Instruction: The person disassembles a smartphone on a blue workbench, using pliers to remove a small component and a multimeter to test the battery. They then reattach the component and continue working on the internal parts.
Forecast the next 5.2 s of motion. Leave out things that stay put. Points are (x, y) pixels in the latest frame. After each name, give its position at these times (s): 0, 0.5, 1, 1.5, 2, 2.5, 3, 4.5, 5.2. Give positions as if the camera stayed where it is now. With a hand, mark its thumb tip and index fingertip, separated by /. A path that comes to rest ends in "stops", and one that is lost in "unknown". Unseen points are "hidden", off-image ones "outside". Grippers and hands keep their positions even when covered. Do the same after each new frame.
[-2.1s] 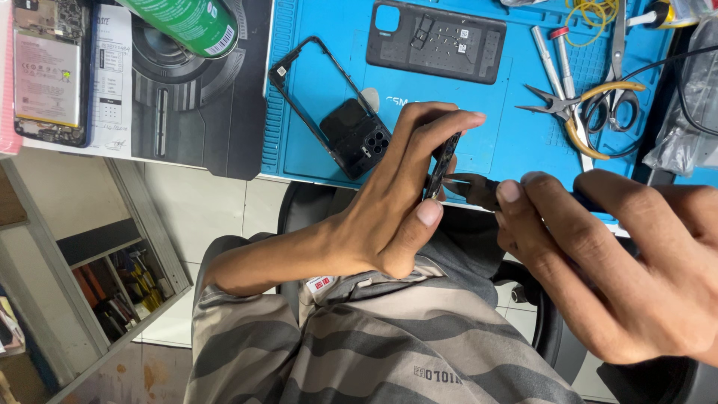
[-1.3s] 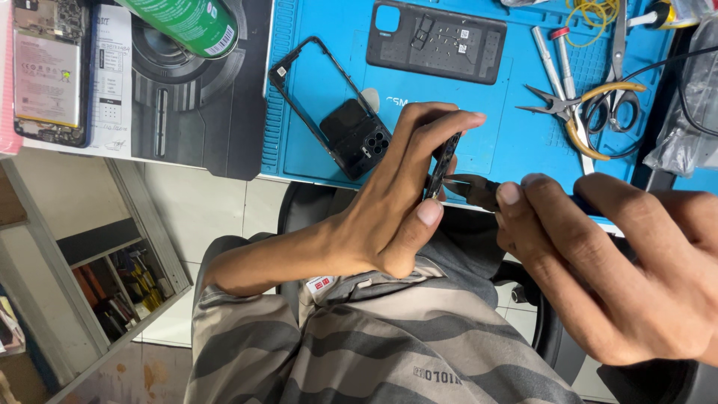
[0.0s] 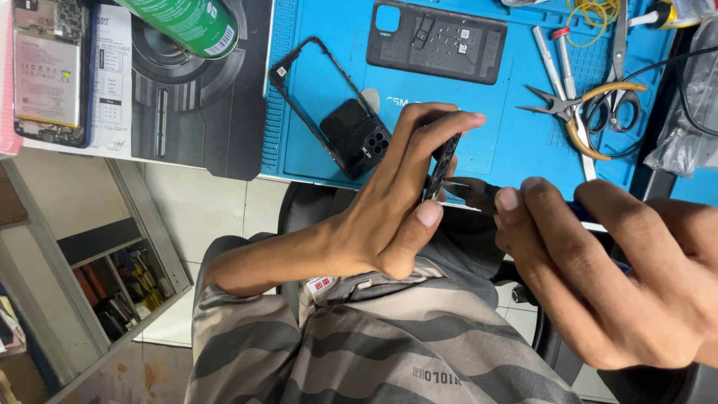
opened smartphone with exposed battery and flex cable: (438, 177) (438, 178) (439, 178) (446, 183) (415, 240) (450, 183) (441, 182) (442, 188) (429, 187)
blue-handled cutting pliers: (544, 210) (545, 210) (550, 214) (572, 219) (575, 212) (527, 223) (497, 220) (503, 212) (490, 218)
left hand: (434, 202)/(464, 122) (434, 203)/(463, 124) (437, 203)/(464, 124) (434, 197)/(484, 138) (457, 169)/(489, 229) (442, 201)/(474, 129) (437, 209)/(459, 128) (434, 212)/(468, 138) (426, 209)/(456, 123)
right hand: (513, 225)/(508, 186) (513, 224)/(509, 188) (536, 223)/(516, 194) (544, 216)/(522, 198) (558, 227)/(549, 214) (502, 218)/(529, 191) (467, 209)/(491, 188) (472, 202)/(503, 186) (458, 208)/(489, 193)

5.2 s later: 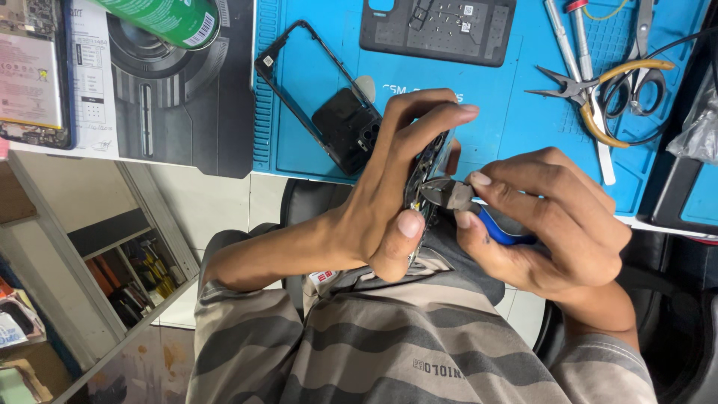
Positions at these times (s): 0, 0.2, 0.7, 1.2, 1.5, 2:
opened smartphone with exposed battery and flex cable: (421, 185) (421, 185) (433, 211) (411, 178) (416, 166) (499, 150)
blue-handled cutting pliers: (491, 215) (491, 213) (539, 190) (553, 140) (580, 140) (621, 159)
left hand: (416, 211)/(453, 110) (419, 216)/(451, 116) (416, 203)/(487, 131) (427, 111)/(467, 109) (430, 121)/(417, 138) (529, 128)/(530, 103)
right hand: (456, 204)/(491, 187) (451, 202)/(485, 186) (507, 184)/(532, 161) (535, 141)/(554, 126) (563, 140)/(581, 119) (591, 162)/(616, 142)

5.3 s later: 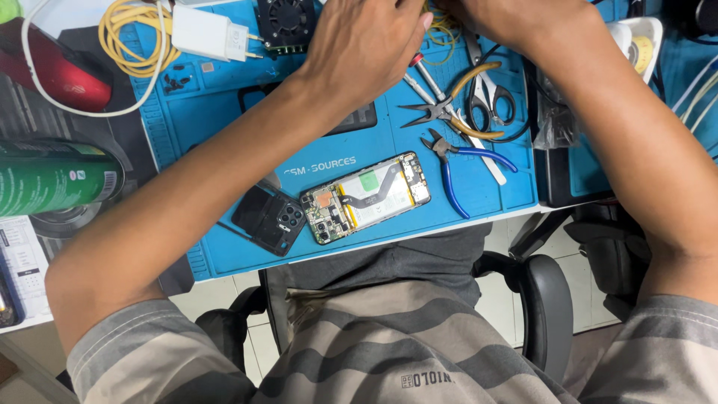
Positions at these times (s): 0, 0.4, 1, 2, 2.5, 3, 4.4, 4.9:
left hand: (423, 17)/(416, 4) (440, 16)/outside (522, 185)/(562, 160) (204, 75)/(204, 64) (204, 80)/(205, 66) (338, 252)/(319, 172) (337, 237)/(330, 188) (342, 239)/(334, 189)

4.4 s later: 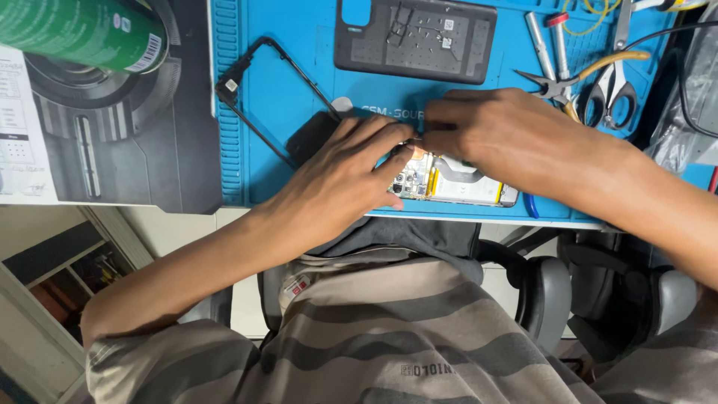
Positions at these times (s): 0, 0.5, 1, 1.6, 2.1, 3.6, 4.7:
opened smartphone with exposed battery and flex cable: (451, 180) (444, 175) (443, 180) (429, 189) (436, 194) (436, 186) (445, 181)
left hand: (398, 209)/(408, 151) (402, 211)/(412, 153) (400, 211)/(411, 152) (400, 210)/(407, 152) (404, 210)/(400, 165) (406, 209)/(414, 144) (413, 211)/(432, 127)
right hand: (470, 148)/(414, 138) (441, 149)/(438, 136) (474, 150)/(425, 138) (451, 169)/(425, 150) (453, 161)/(401, 152) (443, 172)/(425, 151) (444, 163)/(452, 144)

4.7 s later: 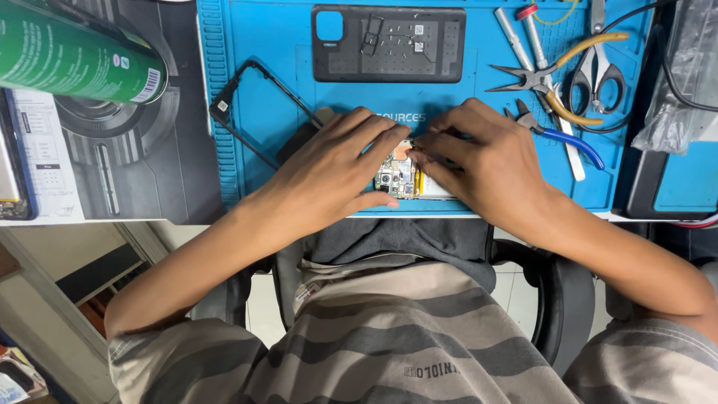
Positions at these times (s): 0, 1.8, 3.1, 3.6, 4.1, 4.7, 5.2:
opened smartphone with exposed battery and flex cable: (426, 180) (442, 173) stops
black multimeter probe: hidden hidden hidden hidden hidden (331, 108) (363, 140)
left hand: (393, 209)/(401, 128) (444, 120)/(424, 90) unknown

